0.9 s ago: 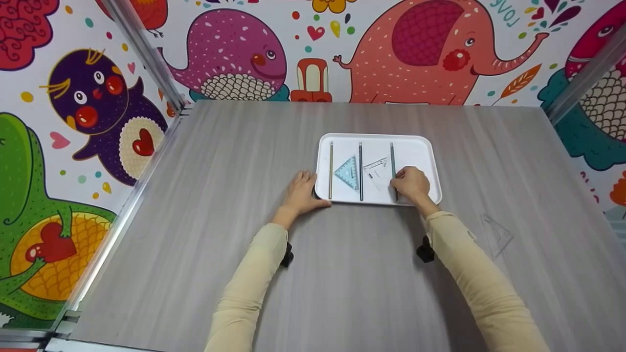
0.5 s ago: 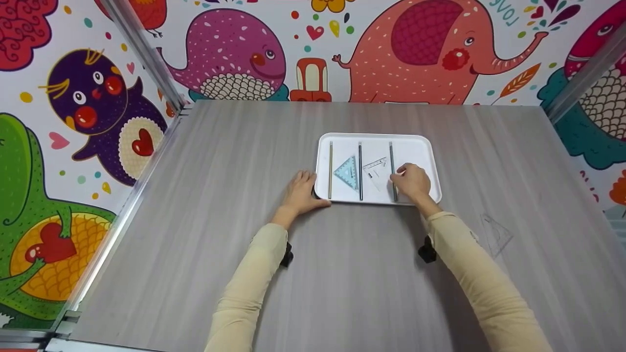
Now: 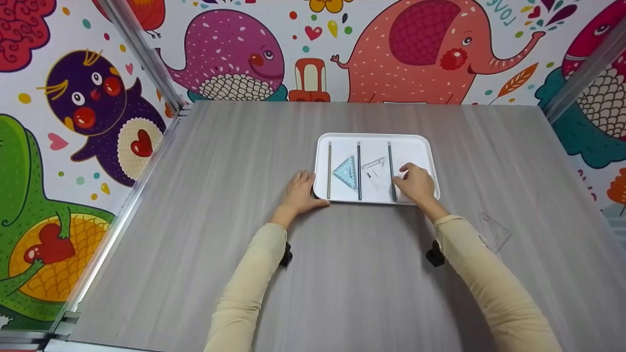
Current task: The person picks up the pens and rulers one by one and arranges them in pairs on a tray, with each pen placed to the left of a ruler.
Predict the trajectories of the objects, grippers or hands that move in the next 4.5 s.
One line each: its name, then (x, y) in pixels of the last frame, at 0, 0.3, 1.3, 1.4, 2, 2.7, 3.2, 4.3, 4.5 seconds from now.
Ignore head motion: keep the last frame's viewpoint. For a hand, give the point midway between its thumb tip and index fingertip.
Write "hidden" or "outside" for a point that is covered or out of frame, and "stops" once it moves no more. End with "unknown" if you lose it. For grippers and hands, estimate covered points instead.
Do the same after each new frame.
right hand: (398, 179) (403, 181) (400, 202) (403, 205) (428, 215) (448, 222) (474, 225) (486, 233) (483, 234)

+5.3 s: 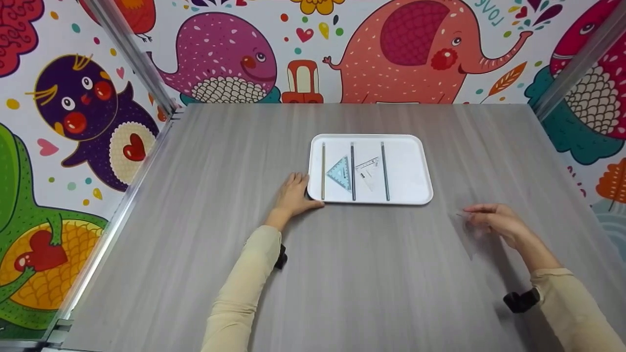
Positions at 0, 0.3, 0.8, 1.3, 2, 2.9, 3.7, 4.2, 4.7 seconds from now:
clear purple-tinted triangle ruler: (469, 229) (462, 224) (443, 210) (421, 193) (419, 181) (412, 177) (405, 170) (402, 169) (400, 169)
right hand: (465, 220) (456, 214) (441, 201) (429, 192) (428, 179) (419, 171) (411, 166) (407, 165) (406, 167)

